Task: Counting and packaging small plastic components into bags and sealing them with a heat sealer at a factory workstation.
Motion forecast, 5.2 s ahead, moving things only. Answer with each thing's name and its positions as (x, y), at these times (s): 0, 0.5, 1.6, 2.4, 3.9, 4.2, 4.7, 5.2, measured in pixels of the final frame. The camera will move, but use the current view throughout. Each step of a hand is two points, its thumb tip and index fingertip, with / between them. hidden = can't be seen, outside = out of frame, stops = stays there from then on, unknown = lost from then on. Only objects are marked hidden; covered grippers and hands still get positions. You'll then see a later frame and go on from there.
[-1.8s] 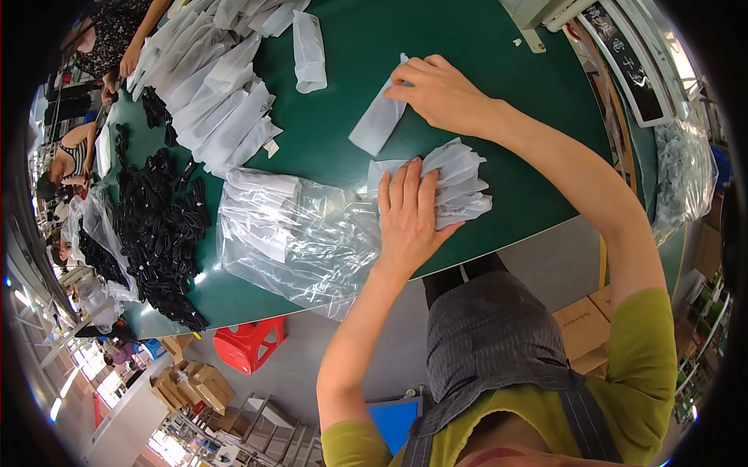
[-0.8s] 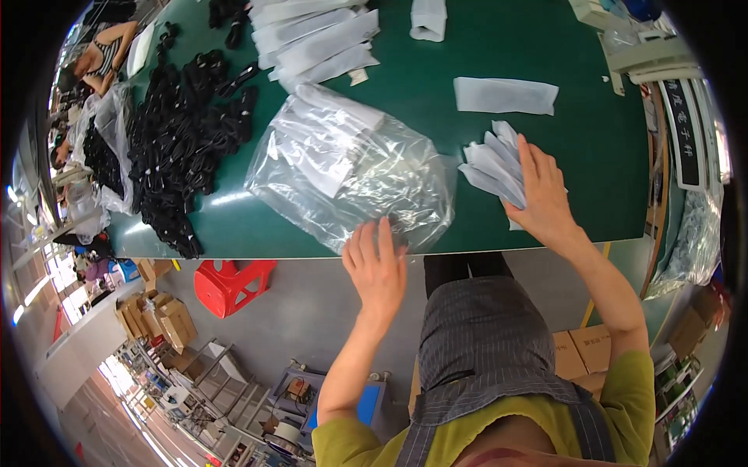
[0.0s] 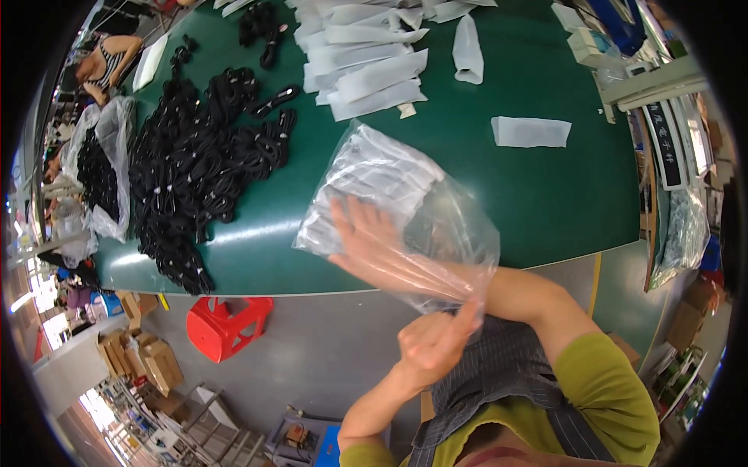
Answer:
large clear plastic bag: (395, 216) (376, 217) (376, 217) (376, 217) (376, 217) (376, 217) (397, 220) (350, 210)
bundle of white cable pouches: hidden hidden hidden (502, 188) (526, 178) (516, 179) (480, 284) hidden
white cable pouch: (531, 132) (530, 135) (487, 170) hidden hidden hidden hidden hidden
white cable pouch: (467, 50) (467, 50) (413, 107) hidden hidden hidden hidden hidden
left hand: (468, 317)/(475, 296) (559, 209)/(567, 172) (503, 182)/(494, 161) (514, 214)/(511, 179) (539, 229)/(519, 184) (516, 262)/(518, 228) (440, 287)/(441, 280) (390, 287)/(388, 283)
right hand: (336, 263)/(336, 206) (553, 151)/(539, 125) (436, 123)/(406, 100) (529, 135)/(519, 114) (533, 213)/(553, 171) (525, 209)/(535, 154) (495, 308)/(480, 246) (395, 245)/(380, 196)

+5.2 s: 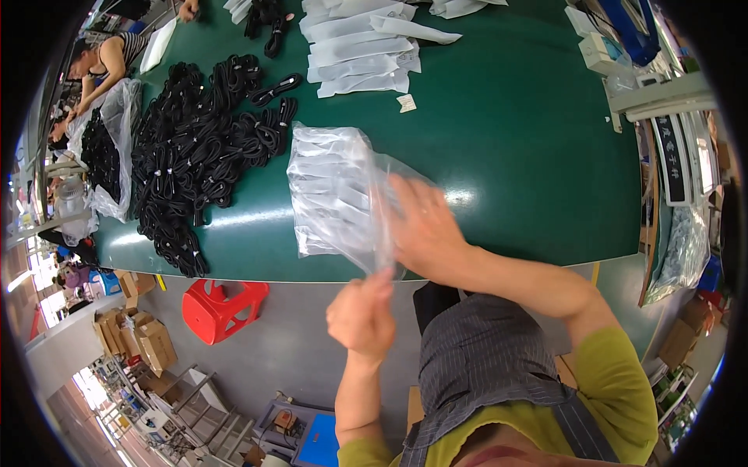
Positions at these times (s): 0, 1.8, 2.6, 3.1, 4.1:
large clear plastic bag: (351, 198) (389, 201) stops
bundle of white cable pouches: hidden hidden (485, 221) (495, 211) (503, 233)
white cable pouch: hidden (557, 120) (557, 120) (557, 120) (486, 181)
left hand: (383, 278)/(382, 274) (523, 265)/(526, 227) (502, 233)/(506, 223) (508, 232)/(512, 203) (507, 259)/(509, 209)
right hand: (392, 236)/(381, 187) (502, 185)/(492, 161) (504, 208)/(501, 190) (535, 181)/(527, 163) (513, 189)/(498, 178)

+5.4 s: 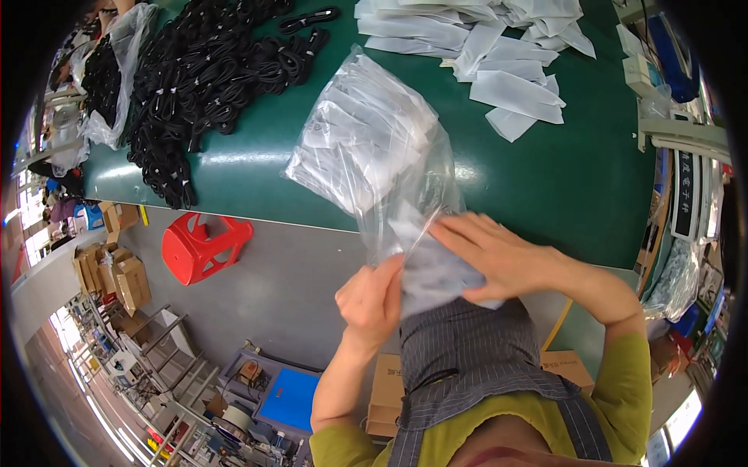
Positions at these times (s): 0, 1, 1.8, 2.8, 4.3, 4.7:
large clear plastic bag: (376, 158) (387, 144) (387, 143) (387, 143) (387, 143) (385, 149)
bundle of white cable pouches: (435, 263) (337, 157) hidden hidden hidden hidden
bundle of white cable pouches: hidden hidden hidden (505, 159) (527, 196) (404, 221)
white cable pouch: (517, 93) (517, 93) (535, 146) hidden hidden hidden
white cable pouch: (513, 119) (513, 119) (503, 184) hidden hidden hidden
left hand: (391, 266)/(397, 255) (495, 324)/(504, 316) (475, 164)/(479, 144) (509, 182)/(517, 147) (474, 256)/(487, 224) (445, 255)/(453, 237)
right hand: (465, 291)/(431, 220) (366, 210)/(351, 178) (510, 140)/(513, 129) (536, 154)/(515, 138) (531, 238)/(545, 174) (432, 274)/(434, 205)

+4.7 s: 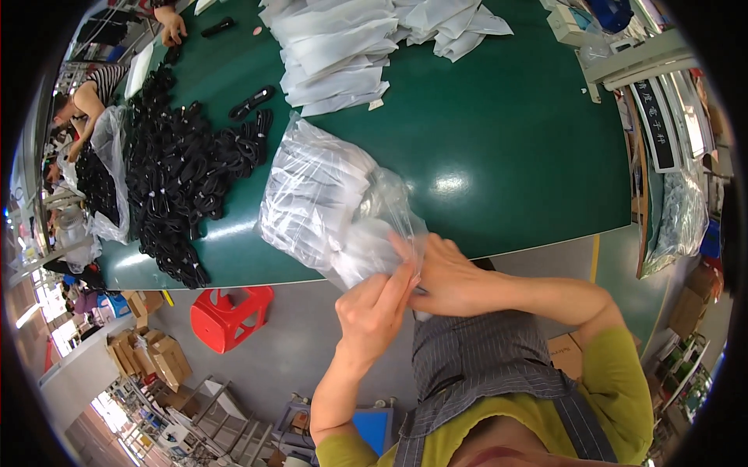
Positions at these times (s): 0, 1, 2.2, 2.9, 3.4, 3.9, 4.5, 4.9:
bundle of white cable pouches: hidden hidden (479, 188) (482, 211) (504, 206) (508, 201) (497, 200) (364, 271)
left hand: (411, 278)/(410, 263) (460, 59)/(431, 46) (486, 195)/(496, 172) (494, 231)/(506, 205) (511, 239)/(515, 198) (505, 238)/(505, 177) (395, 274)/(376, 250) (370, 298)/(371, 291)
right hand: (414, 296)/(399, 235) (463, 31)/outside (506, 201)/(493, 168) (484, 139)/(474, 125) (538, 120)/(532, 104) (516, 157)/(504, 138) (515, 235)/(510, 181) (384, 310)/(375, 240)

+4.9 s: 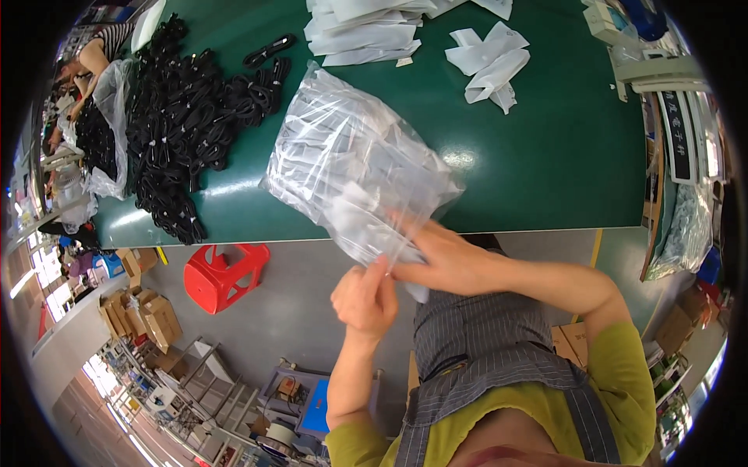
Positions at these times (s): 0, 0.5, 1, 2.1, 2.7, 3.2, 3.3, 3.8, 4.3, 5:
large clear plastic bag: (356, 163) (373, 160) (364, 163) (364, 163) (364, 163) (364, 163) (364, 163) (364, 163) (364, 163) (366, 157)
bundle of white cable pouches: (374, 233) (388, 206) hidden hidden hidden hidden hidden hidden hidden hidden
bundle of white cable pouches: hidden hidden (476, 75) (507, 148) (517, 141) (516, 180) (517, 180) (515, 180) (507, 166) (394, 177)
white cable pouch: hidden hidden hidden hidden (458, 6) (486, 39) (505, 110) hidden hidden hidden
left hand: (379, 263)/(381, 255) (444, 237)/(448, 219) (498, 89)/(504, 70) (515, 175)/(513, 140) (525, 176)/(523, 131) (521, 215)/(519, 165) (520, 213)/(520, 163) (517, 215)/(521, 159) (514, 210)/(517, 157) (446, 226)/(455, 208)
right hand: (392, 277)/(387, 202) (433, 244)/(419, 224) (525, 94)/(504, 59) (505, 59)/(490, 41) (494, 20)/(483, 2) (528, 55)/(525, 40) (545, 124)/(540, 106) (471, 154)/(469, 150) (526, 210)/(521, 155) (397, 207)/(383, 169)

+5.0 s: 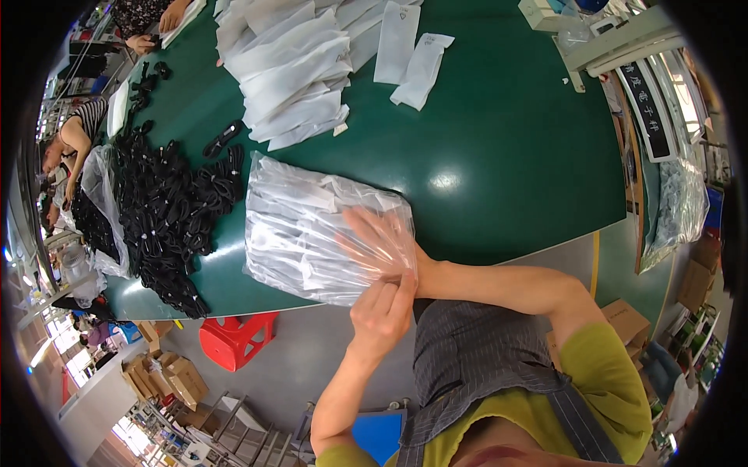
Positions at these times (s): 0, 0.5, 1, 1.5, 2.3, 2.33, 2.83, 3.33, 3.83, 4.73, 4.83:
large clear plastic bag: (327, 230) (329, 232) (329, 232) (329, 232) (329, 232) (329, 232) (329, 232) (326, 235) (320, 242) (333, 250) (333, 252)
bundle of white cable pouches: hidden hidden (476, 186) (477, 208) (490, 200) (490, 198) (476, 191) (454, 286) (409, 282) (384, 280) (381, 284)
left hand: (408, 284)/(411, 268) (438, 90)/(416, 54) (494, 225)/(500, 198) (485, 227)/(493, 209) (491, 231)/(493, 192) (493, 231)/(493, 191) (493, 222)/(478, 172) (383, 302)/(359, 288) (385, 324)/(380, 312) (407, 326)/(419, 309) (413, 328)/(421, 311)
right hand: (366, 268)/(344, 240) (383, 20)/(375, 11) (507, 151)/(502, 129) (510, 197)/(502, 180) (510, 175)/(498, 156) (509, 158)/(499, 138) (507, 226)/(488, 173) (503, 296)/(462, 259) (447, 303)/(407, 263) (429, 308)/(380, 291) (417, 317)/(381, 284)

